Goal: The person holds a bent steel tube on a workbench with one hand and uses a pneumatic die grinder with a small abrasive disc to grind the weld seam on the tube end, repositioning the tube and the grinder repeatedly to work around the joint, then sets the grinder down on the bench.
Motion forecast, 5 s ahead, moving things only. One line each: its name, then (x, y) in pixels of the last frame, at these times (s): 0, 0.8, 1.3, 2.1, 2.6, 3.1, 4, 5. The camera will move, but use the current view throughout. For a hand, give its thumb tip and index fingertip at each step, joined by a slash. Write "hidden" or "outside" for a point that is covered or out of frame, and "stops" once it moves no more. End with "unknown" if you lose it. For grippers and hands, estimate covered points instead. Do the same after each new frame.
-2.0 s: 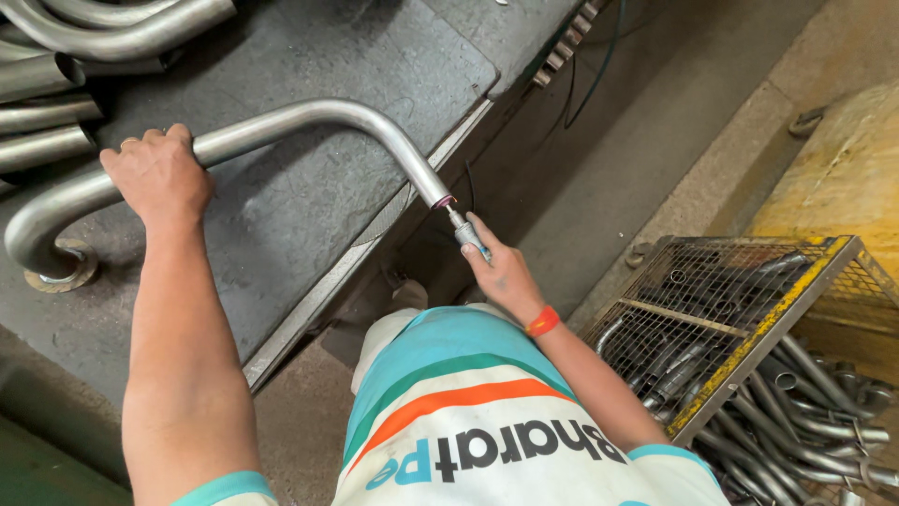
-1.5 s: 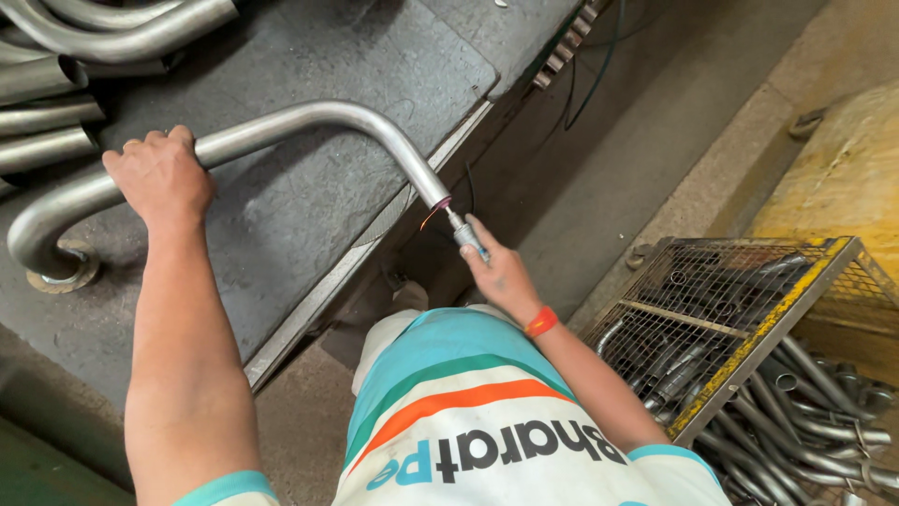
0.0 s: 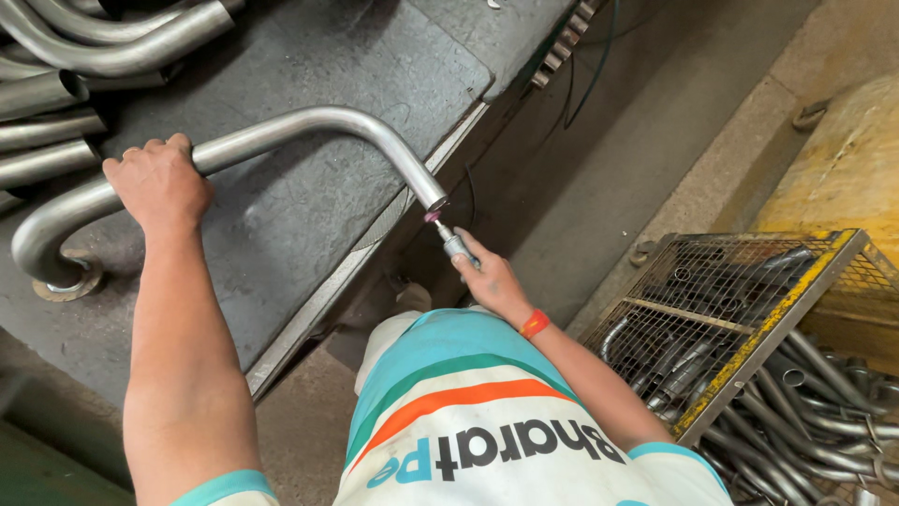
bent steel tube with flange: (232, 148) (232, 150) (231, 148) (231, 147) (231, 148) (232, 148) (234, 150) (287, 183)
pneumatic die grinder with pink disc: (455, 246) (467, 236) (449, 251) (451, 249) (457, 244) (473, 234) (490, 233) (373, 27)
left hand: (181, 175)/(182, 168) (182, 177)/(183, 170) (179, 177)/(181, 168) (180, 177)/(179, 167) (178, 176)/(181, 169) (179, 178)/(178, 168) (177, 177)/(181, 172) (248, 204)/(248, 195)
right hand: (457, 257)/(459, 226) (468, 251)/(472, 214) (454, 265)/(453, 229) (455, 263)/(455, 225) (460, 254)/(461, 224) (471, 245)/(476, 213) (485, 245)/(502, 215) (437, 206)/(465, 162)

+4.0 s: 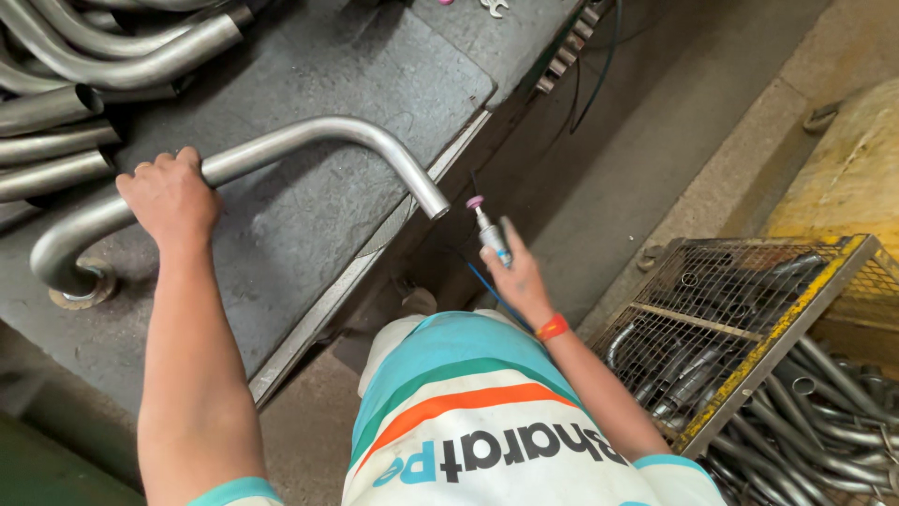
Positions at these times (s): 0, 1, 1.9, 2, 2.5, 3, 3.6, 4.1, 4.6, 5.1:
bent steel tube with flange: (242, 159) (292, 191) (883, 407) outside outside hidden hidden hidden hidden hidden
pneumatic die grinder with pink disc: (493, 239) (377, 38) (377, 38) (377, 38) (377, 38) (377, 38) (377, 38) (377, 38) (377, 38) (377, 25)
left hand: (186, 185)/(190, 180) (254, 212)/(254, 202) (636, 220)/(659, 203) (585, 219)/(601, 202) (477, 238)/(480, 220) (478, 246)/(482, 231) (273, 152)/(257, 130) outside outside outside
right hand: (487, 251)/(504, 221) (439, 212)/(467, 169) (763, 490)/outside outside (764, 466)/(805, 495) (675, 270)/(711, 261) (422, 80)/(441, 25) (384, 36)/outside (386, 34)/outside (389, 46)/(395, 1)

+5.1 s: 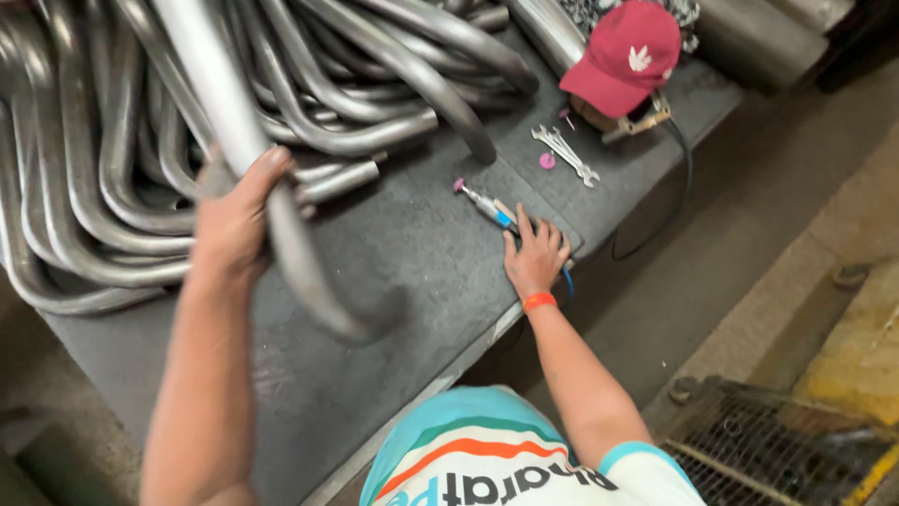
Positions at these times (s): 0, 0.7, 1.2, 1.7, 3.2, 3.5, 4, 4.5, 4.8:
pneumatic die grinder with pink disc: (497, 214) (585, 307) (609, 403) (572, 413) (560, 400) stops
bent steel tube with flange: (242, 141) (327, 307) (326, 286) (332, 278) stops
left hand: (281, 154)/(266, 148) (337, 361)/(330, 308) (333, 333)/(331, 327) (335, 321)/(334, 312) stops
right hand: (505, 233)/(520, 203) (581, 332)/(591, 323) (613, 418)/(602, 409) (568, 431)/(584, 390) (558, 418)/(567, 378) stops

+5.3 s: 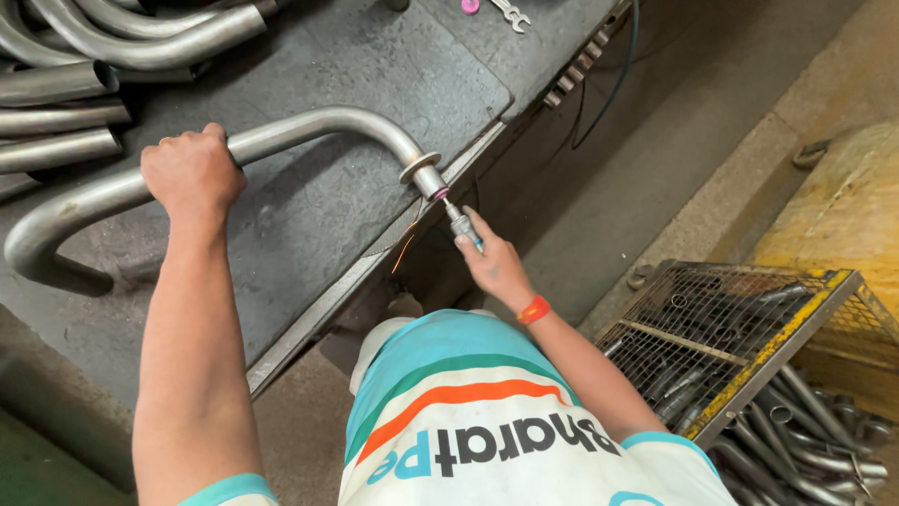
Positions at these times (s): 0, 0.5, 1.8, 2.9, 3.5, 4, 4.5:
pneumatic die grinder with pink disc: (465, 229) (459, 233) (471, 240) (461, 230) (462, 230) (454, 245) (468, 224)
right hand: (459, 240)/(467, 209) (457, 242)/(466, 211) (467, 251)/(477, 216) (458, 242)/(465, 205) (458, 243)/(468, 207) (452, 259)/(456, 219) (464, 234)/(474, 197)

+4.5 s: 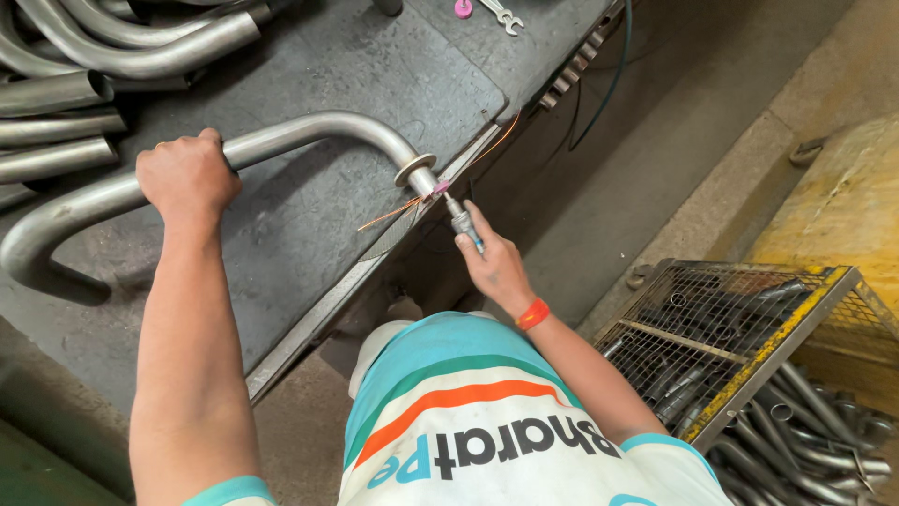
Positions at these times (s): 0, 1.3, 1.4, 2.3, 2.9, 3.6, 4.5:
pneumatic die grinder with pink disc: (465, 226) (448, 238) (451, 235) (466, 223) (456, 230) (466, 214) (455, 229)
right hand: (461, 236)/(470, 200) (448, 252)/(450, 213) (451, 248)/(455, 209) (463, 234)/(470, 201) (456, 243)/(460, 207) (457, 227)/(472, 220) (445, 242)/(456, 224)

